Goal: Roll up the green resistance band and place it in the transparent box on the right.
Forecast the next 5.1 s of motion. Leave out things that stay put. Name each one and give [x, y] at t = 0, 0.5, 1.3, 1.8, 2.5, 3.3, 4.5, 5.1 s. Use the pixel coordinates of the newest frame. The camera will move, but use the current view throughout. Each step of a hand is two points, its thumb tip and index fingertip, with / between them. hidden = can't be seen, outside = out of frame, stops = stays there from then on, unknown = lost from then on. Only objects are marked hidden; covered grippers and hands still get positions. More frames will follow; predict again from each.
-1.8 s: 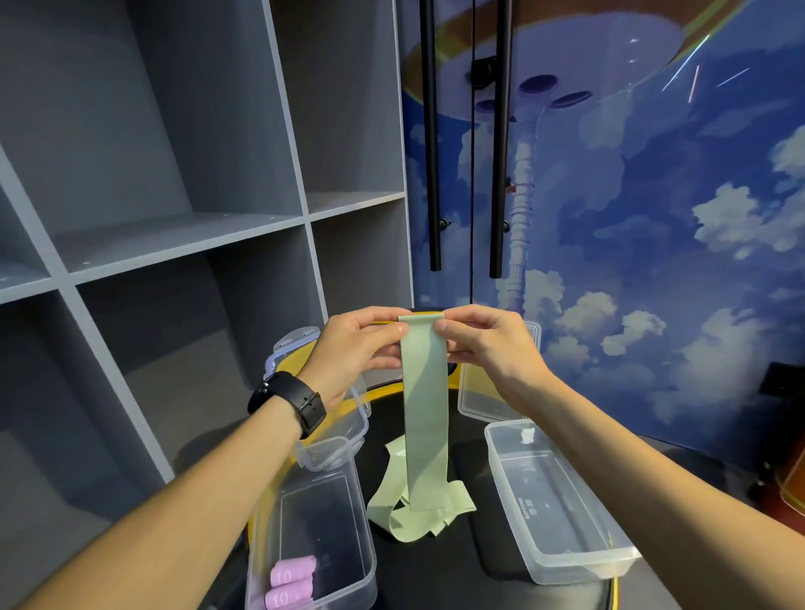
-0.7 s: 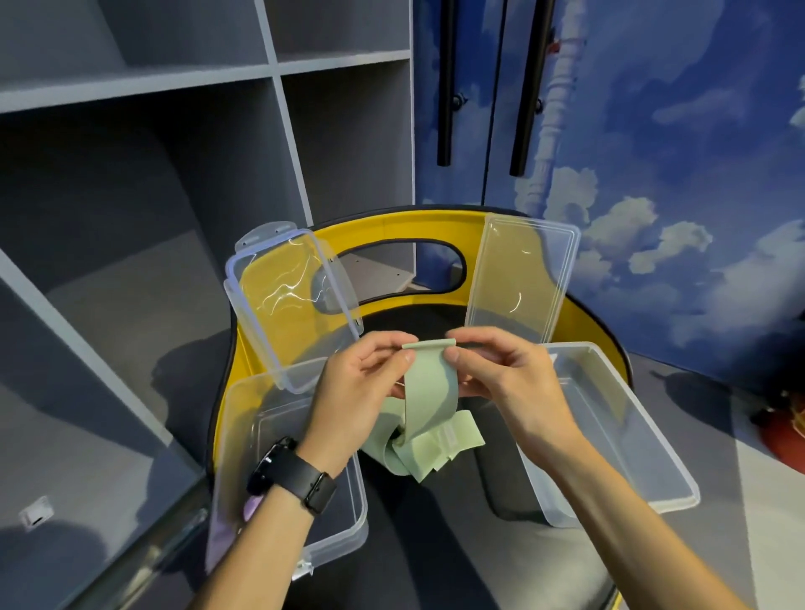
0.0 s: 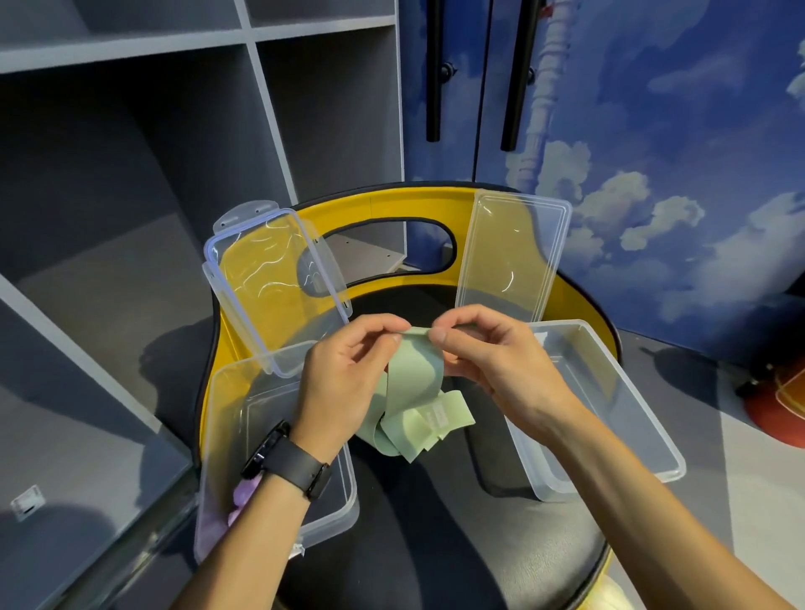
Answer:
light green resistance band: [415, 369] [422, 373] [421, 375] [421, 370] [419, 372] [413, 367] [416, 364] [426, 356]
left hand: [394, 334]/[414, 323] [409, 341]/[415, 315] [404, 346]/[417, 327] [409, 347]/[412, 316] [393, 322]/[393, 294] [391, 329]/[389, 300] [392, 338]/[394, 304] [399, 328]/[395, 295]
right hand: [434, 334]/[430, 332] [439, 341]/[435, 330] [436, 347]/[430, 337] [435, 354]/[433, 328] [435, 333]/[431, 304] [436, 325]/[427, 309] [432, 325]/[426, 316] [441, 329]/[446, 313]

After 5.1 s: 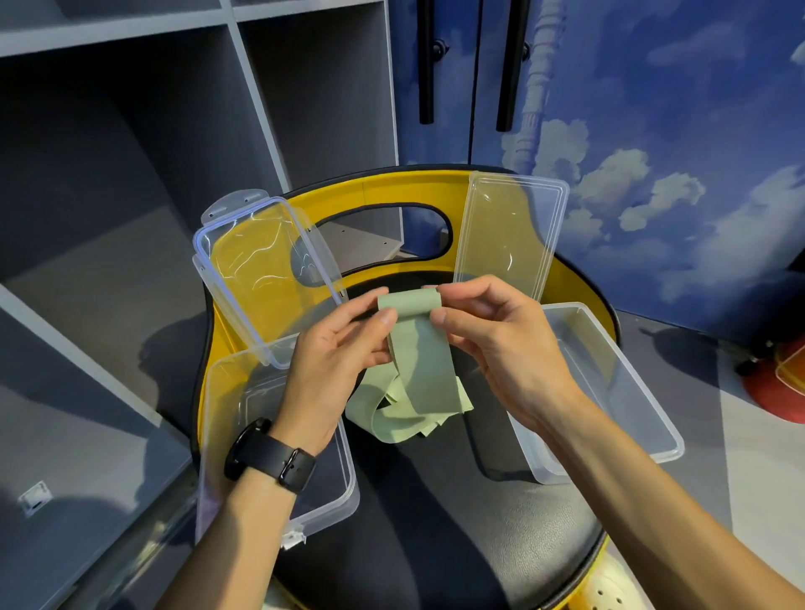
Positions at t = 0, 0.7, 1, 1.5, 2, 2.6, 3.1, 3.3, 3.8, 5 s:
light green resistance band: [420, 343] [425, 341] [409, 343] [418, 340] [411, 351] [410, 356] [405, 342] [408, 340] [411, 351] [556, 349]
left hand: [391, 316]/[388, 282] [401, 328]/[395, 287] [390, 323]/[389, 293] [391, 323]/[391, 293] [392, 344]/[394, 310] [404, 347]/[403, 305] [394, 348]/[395, 315] [391, 335]/[393, 309] [403, 369]/[401, 335] [389, 348]/[388, 336]
right hand: [435, 315]/[440, 298] [440, 310]/[433, 288] [432, 319]/[426, 290] [431, 321]/[430, 299] [428, 322]/[416, 314] [425, 331]/[415, 323] [426, 332]/[416, 324] [427, 341]/[419, 323] [404, 364]/[403, 343] [556, 364]/[544, 344]

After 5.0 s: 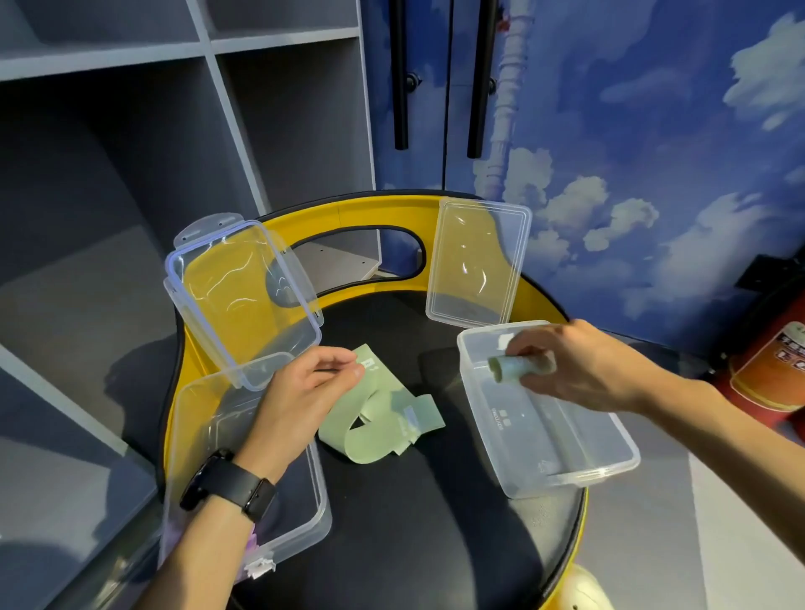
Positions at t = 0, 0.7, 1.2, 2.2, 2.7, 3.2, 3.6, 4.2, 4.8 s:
light green resistance band: [518, 366] [519, 455] [519, 459] [523, 473] stops
light green resistance band: [374, 428] [374, 428] [374, 428] [374, 428] [374, 428] [374, 428] [374, 428] [368, 421] [354, 375]
left hand: [359, 369]/[358, 357] [371, 374]/[373, 362] [367, 377]/[369, 360] [370, 376]/[374, 360] [366, 376]/[371, 359] [364, 372]/[369, 369] [318, 361]/[325, 355] [297, 361]/[303, 356] [323, 325]/[315, 290]
right hand: [519, 381]/[508, 361] [516, 467]/[504, 444] [525, 470]/[504, 448] [526, 480]/[510, 465] [518, 457]/[514, 458] [469, 364]/[461, 370] [372, 384]/[375, 385] [370, 372]/[365, 372] [350, 313]/[352, 313]

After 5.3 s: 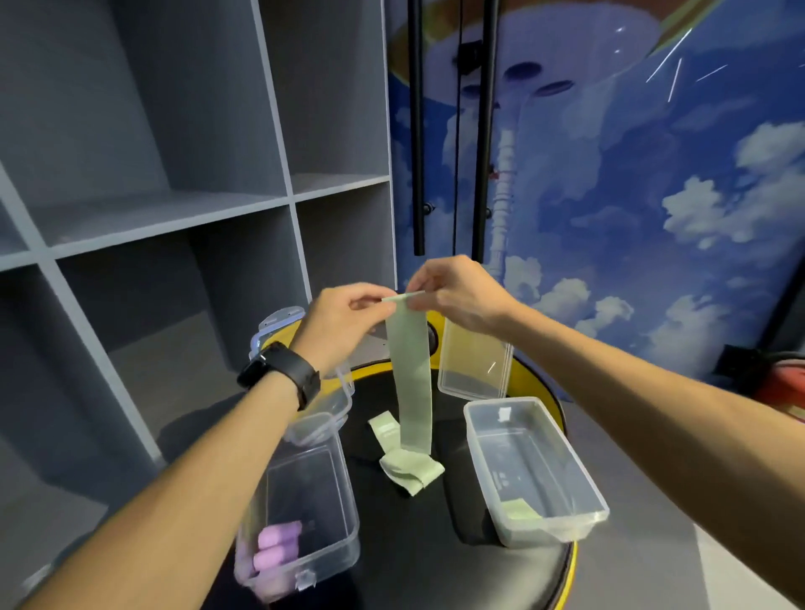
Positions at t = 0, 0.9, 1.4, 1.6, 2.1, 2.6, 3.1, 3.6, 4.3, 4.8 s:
light green resistance band: [411, 384] [408, 381] [423, 406] [420, 399] [400, 445] [394, 446] [394, 451] [398, 447] [397, 444] [397, 432]
left hand: [392, 305]/[399, 295] [390, 272]/[404, 258] [395, 313]/[406, 289] [396, 328]/[403, 311] [392, 386]/[397, 367] [388, 391]/[392, 376] [386, 405]/[391, 395] [392, 409]/[396, 390] [387, 404]/[389, 384] [389, 400]/[390, 383]
right hand: [406, 299]/[407, 296] [416, 270]/[414, 264] [414, 306]/[411, 300] [413, 325]/[414, 319] [406, 382]/[404, 376] [399, 395]/[400, 388] [396, 415]/[397, 401] [404, 406]/[403, 394] [409, 402]/[405, 390] [404, 402]/[403, 386]

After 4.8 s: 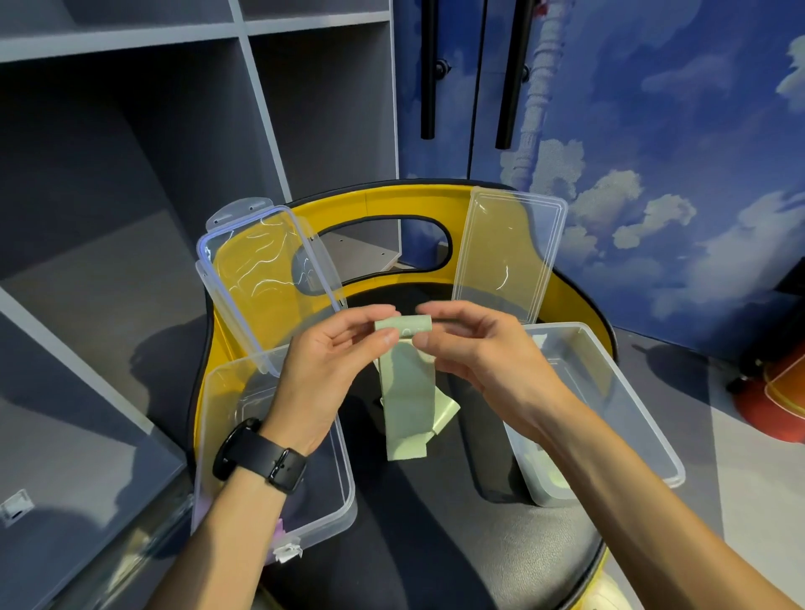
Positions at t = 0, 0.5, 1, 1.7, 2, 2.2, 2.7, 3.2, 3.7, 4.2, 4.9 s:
light green resistance band: [406, 380] [419, 370] [420, 367] [417, 360] [406, 365] stops
right hand: [418, 337]/[415, 313] [431, 333]/[425, 312] [436, 323]/[425, 305] [432, 334]/[422, 304] [429, 323]/[413, 313] [421, 329]/[403, 319] [420, 335]/[419, 315] [429, 324]/[417, 320] [427, 341]/[422, 313] [427, 343]/[414, 318] [422, 364]/[413, 329]

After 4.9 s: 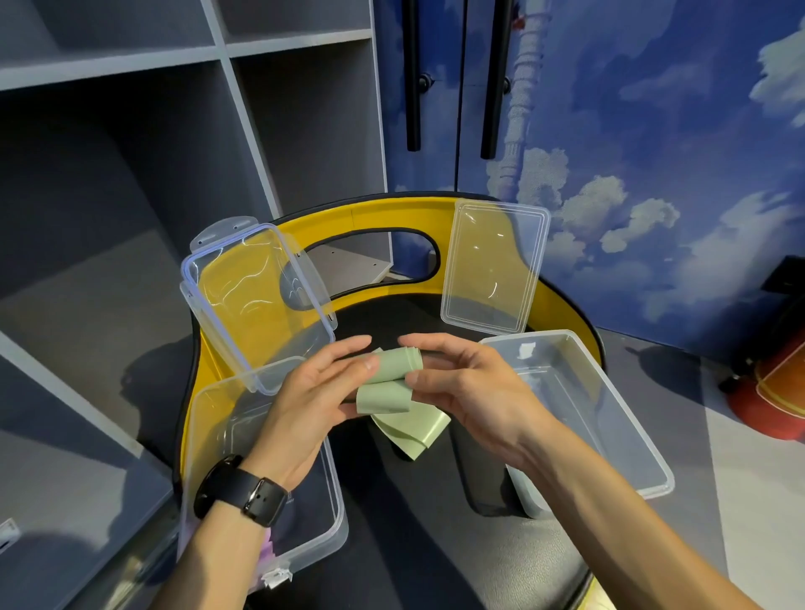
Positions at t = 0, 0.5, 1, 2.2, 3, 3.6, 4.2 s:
light green resistance band: [390, 376] [392, 372] [400, 386] [555, 409] [533, 444] stops
left hand: [372, 362]/[376, 334] [375, 370]/[377, 336] [395, 402]/[389, 371] [446, 402]/[448, 374] [441, 398]/[442, 365] [442, 396]/[445, 369] [411, 383]/[415, 364]
right hand: [406, 381]/[396, 345] [402, 376]/[395, 356] [393, 393]/[391, 380] [564, 413]/[541, 399] [526, 456]/[510, 429] [526, 443]/[510, 421] [477, 381]/[469, 376]

